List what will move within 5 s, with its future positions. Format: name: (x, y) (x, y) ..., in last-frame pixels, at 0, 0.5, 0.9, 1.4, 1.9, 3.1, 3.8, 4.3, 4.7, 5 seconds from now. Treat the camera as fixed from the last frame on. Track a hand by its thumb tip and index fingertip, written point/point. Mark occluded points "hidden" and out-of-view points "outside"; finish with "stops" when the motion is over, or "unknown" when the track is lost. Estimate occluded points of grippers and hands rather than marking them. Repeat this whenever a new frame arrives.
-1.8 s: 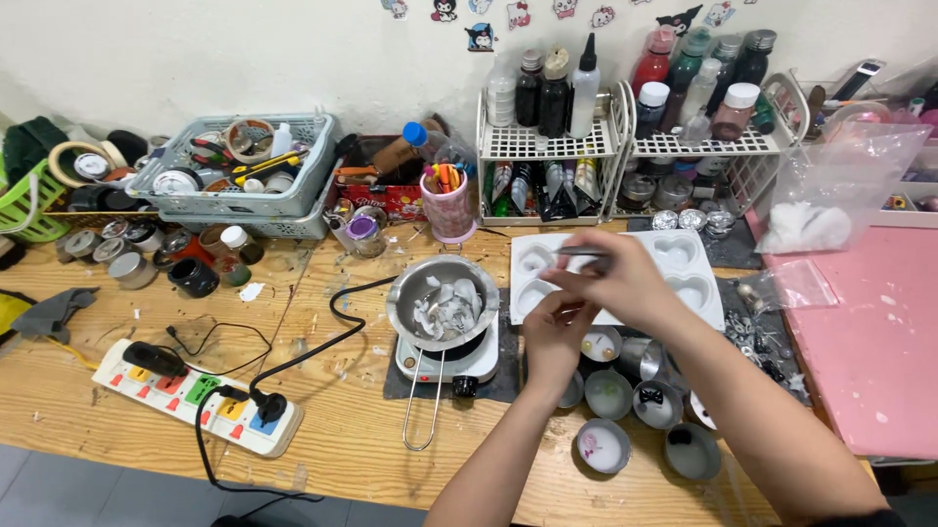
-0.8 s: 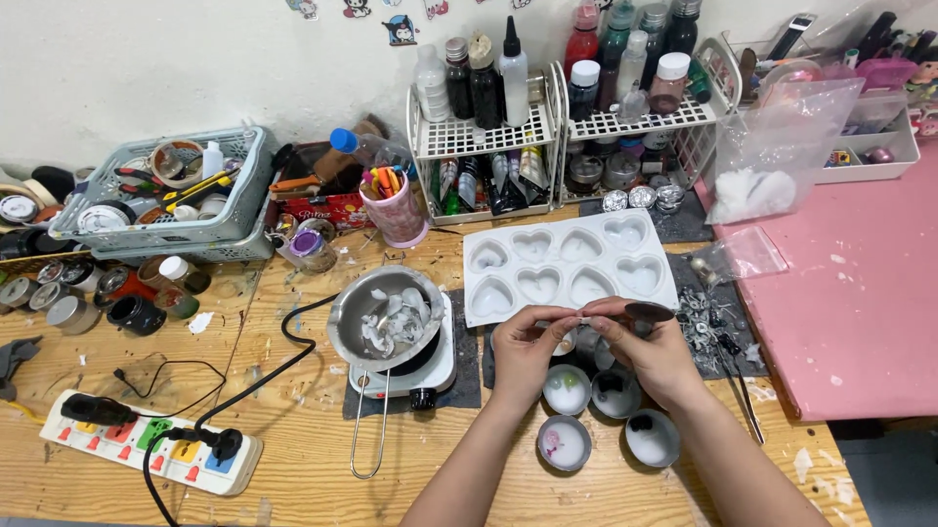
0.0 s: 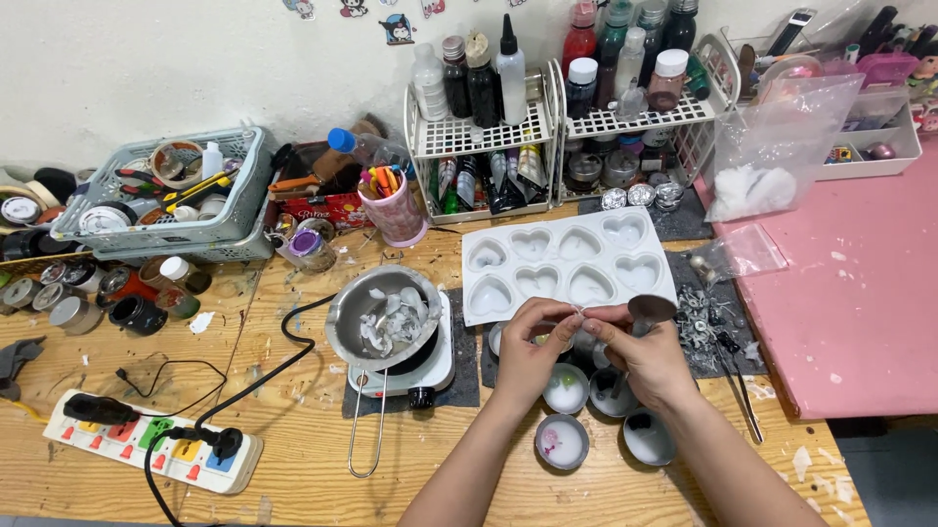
metal spoon: (648, 313) (632, 327) (633, 327) (622, 329) (617, 330) (432, 299) (595, 330) (422, 330) (465, 265) (589, 283)
left hand: (577, 321)/(577, 313) (571, 326)/(573, 317) (572, 323)/(571, 318) (565, 316)/(566, 317) (553, 312)/(560, 313) (572, 312)/(569, 312) (555, 312)/(572, 309) (533, 310)/(550, 294) (527, 300)/(533, 300) (554, 325)/(548, 316)
right hand: (594, 325)/(591, 318) (584, 326)/(577, 314) (589, 323)/(587, 323) (588, 322)/(588, 325) (586, 324)/(585, 323) (438, 304)/(409, 291) (606, 328)/(573, 303) (445, 322)/(416, 312) (455, 281)/(448, 267) (569, 302)/(574, 291)

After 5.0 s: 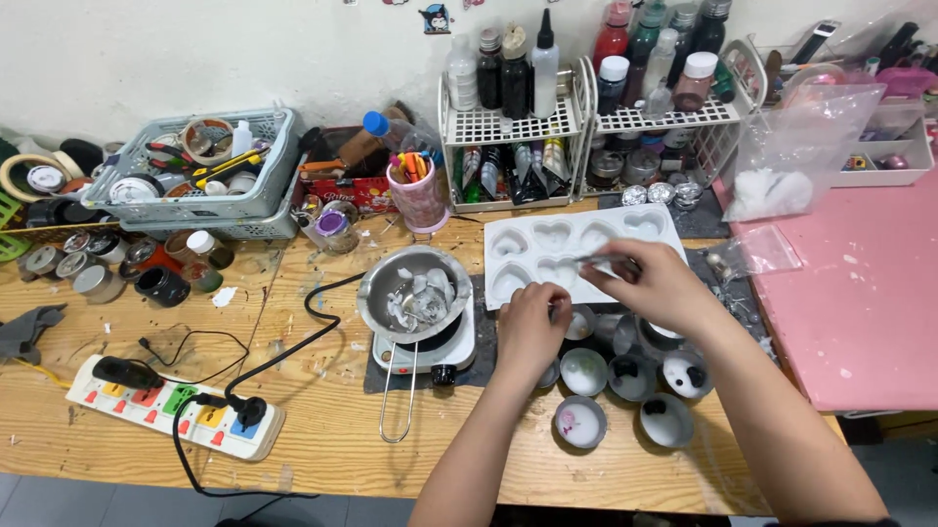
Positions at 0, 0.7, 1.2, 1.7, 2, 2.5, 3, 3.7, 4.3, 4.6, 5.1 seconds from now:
metal spoon: (607, 262) (645, 304) (636, 288) (582, 315) (580, 321) (573, 334) (571, 344) (566, 309) (565, 332) (560, 334) (569, 333)
small metal candle cup with wax residue: (621, 334) (632, 323) (591, 318) (585, 322) (587, 328) (580, 340) (576, 353) (571, 324) (570, 340) (565, 340) (563, 335)
left hand: (569, 303)/(564, 295) (592, 311)/(597, 297) (549, 298)/(591, 309) (549, 302)/(577, 300) (548, 305)/(574, 305) (547, 302)/(583, 321) (569, 314)/(569, 348) (542, 324)/(555, 295) (546, 302)/(578, 319) (550, 303)/(571, 323) (547, 300)/(570, 321)
right hand: (587, 279)/(592, 270) (640, 316)/(647, 301) (653, 299)/(643, 280) (616, 326)/(615, 318) (606, 329)/(608, 322) (604, 338)/(601, 334) (596, 351)/(600, 351) (598, 323)/(598, 315) (600, 338)/(598, 336) (596, 340)/(596, 342) (608, 332)/(610, 328)

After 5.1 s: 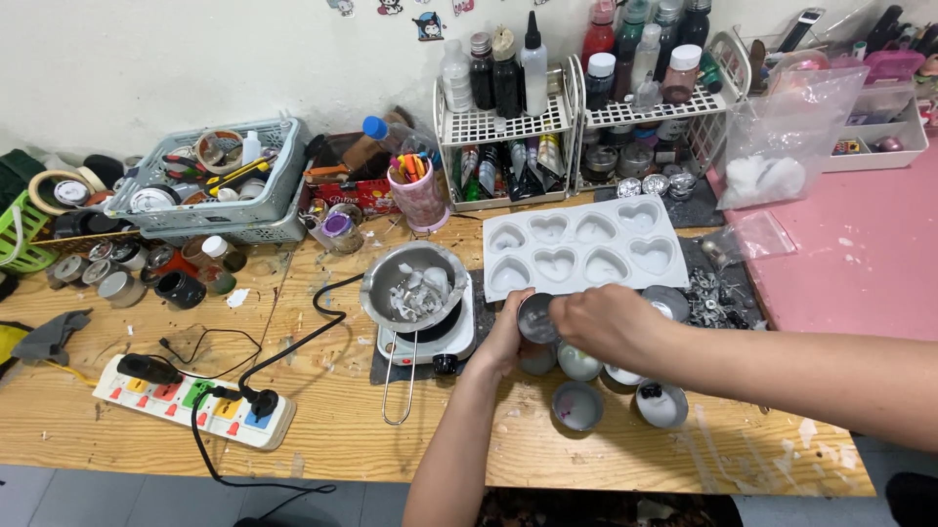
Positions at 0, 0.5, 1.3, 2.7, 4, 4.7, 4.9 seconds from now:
metal spoon: (545, 316) (555, 317) (620, 348) (615, 344) (454, 232) (558, 308) (544, 305)
left hand: (529, 287)/(552, 307) (530, 293)/(559, 310) (531, 296)/(564, 298) (524, 288)/(561, 299) (504, 287)/(540, 307) (504, 304)/(528, 285) (517, 320)/(526, 289)
right hand: (581, 314)/(584, 310) (579, 333)/(579, 331) (563, 324)/(572, 343) (561, 313)/(572, 341) (461, 240)/(474, 232) (569, 315)/(589, 315) (548, 310)/(571, 315)

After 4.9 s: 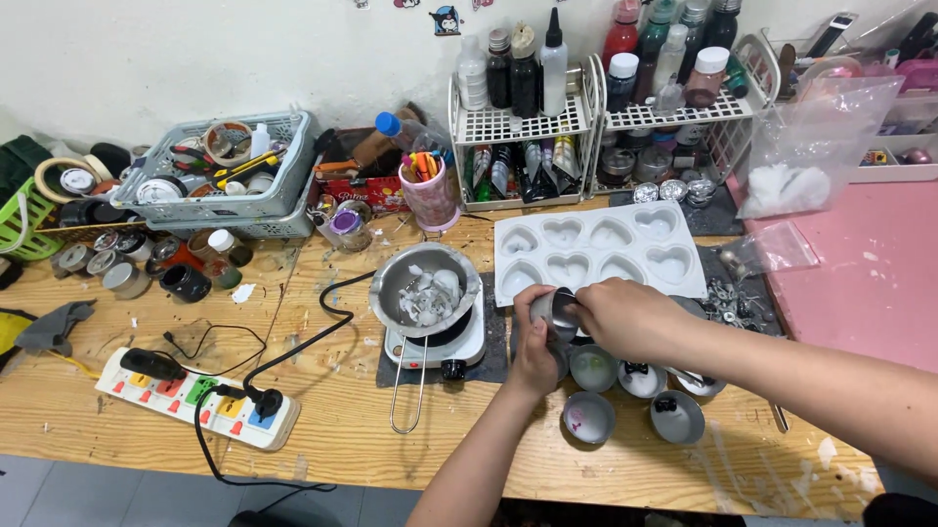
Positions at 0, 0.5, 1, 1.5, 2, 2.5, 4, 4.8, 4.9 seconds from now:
metal spoon: (567, 307) (554, 314) (565, 322) (569, 352) (637, 369) (642, 362) (558, 256) (570, 308) (568, 308)
small metal candle cup with wax residue: (554, 315) (550, 320) (562, 328) (569, 356) (575, 351) (574, 334) (547, 313) (562, 311) (559, 311)
left hand: (540, 321)/(549, 290) (523, 311)/(548, 295) (540, 298)/(575, 313) (575, 330)/(570, 360) (566, 320)/(584, 347) (551, 310)/(576, 315) (514, 295)/(550, 288) (538, 319)/(555, 288) (532, 313)/(557, 289)
right hand: (572, 312)/(595, 319) (559, 324)/(580, 329) (595, 337)/(596, 338) (596, 366)/(595, 360) (588, 356)/(594, 360) (577, 341)/(595, 363) (562, 267)/(572, 262) (570, 315)/(591, 319) (570, 317)/(590, 320)

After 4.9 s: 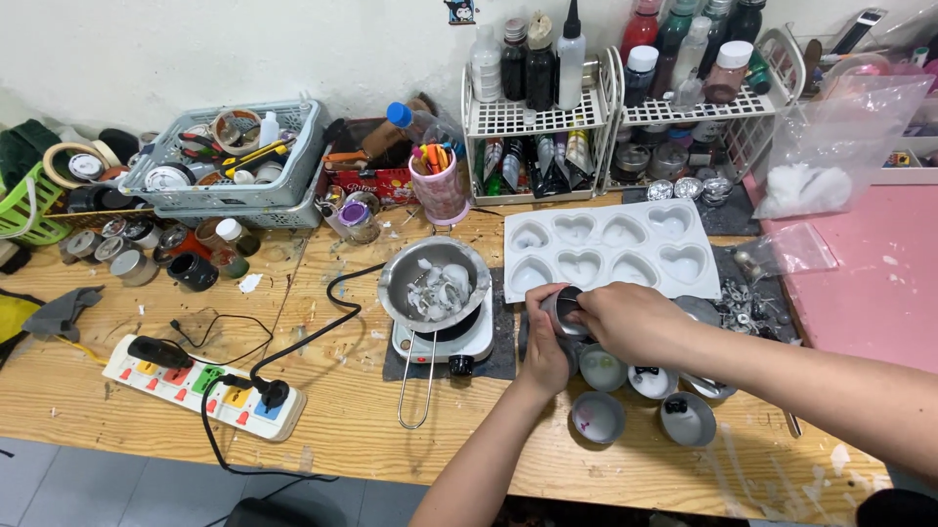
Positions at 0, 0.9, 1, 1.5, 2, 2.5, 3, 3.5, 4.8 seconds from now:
metal spoon: (573, 309) (576, 350) (576, 351) (652, 366) (546, 293) (439, 248) (575, 285) (568, 316) (579, 339)
small metal candle cup with wax residue: (564, 312) (576, 353) (576, 353) (583, 336) (556, 320) (548, 320) (555, 327) (559, 320) (576, 347)
left hand: (537, 314)/(563, 289) (578, 317)/(599, 338) (584, 323)/(595, 350) (559, 309)/(581, 326) (525, 299)/(558, 312) (515, 289)/(562, 310) (522, 304)/(564, 303) (530, 317)/(559, 295) (566, 316)/(584, 334)
right hand: (575, 318)/(595, 322) (612, 365)/(611, 364) (611, 368)/(611, 364) (589, 347)/(607, 361) (498, 262)/(519, 285) (442, 272)/(455, 239) (580, 299)/(602, 297) (576, 322)/(592, 328) (607, 356)/(600, 351)

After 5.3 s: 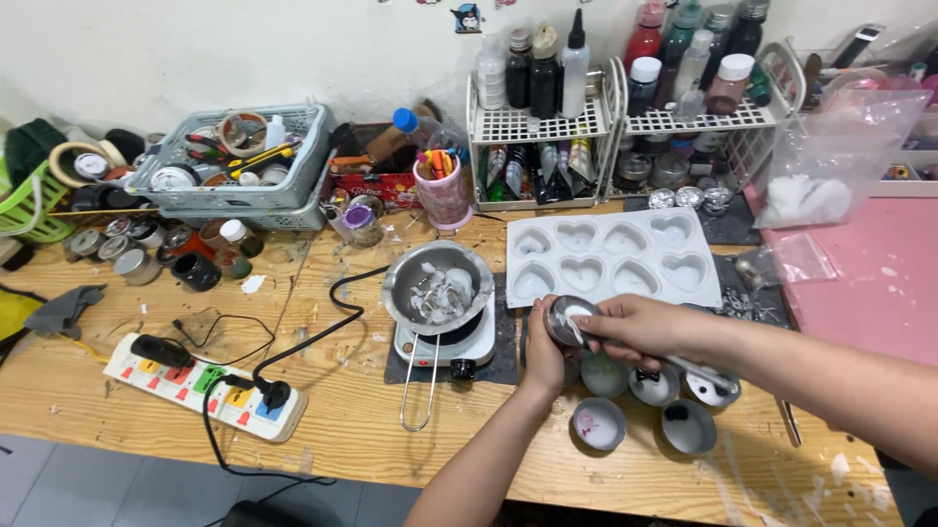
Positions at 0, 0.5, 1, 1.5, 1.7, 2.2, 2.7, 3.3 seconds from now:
metal spoon: (645, 348) (456, 237) (557, 247) (581, 326) (582, 336) (653, 364) (624, 353) (467, 255)
small metal candle cup with wax residue: (569, 322) (561, 309) (552, 325) (572, 332) (573, 337) (580, 330) (545, 319) (553, 319)
left hand: (537, 300)/(571, 306) (530, 290)/(574, 306) (518, 299)/(563, 302) (546, 311)/(582, 310) (546, 307)/(582, 317) (553, 305)/(585, 314) (516, 317)/(544, 294) (522, 300)/(560, 302)
right hand: (580, 319)/(599, 347) (452, 274)/(478, 235) (557, 258)/(566, 254) (617, 337)/(618, 328) (619, 341)/(622, 330) (585, 341)/(609, 352) (566, 316)/(581, 351) (459, 289)/(489, 256)

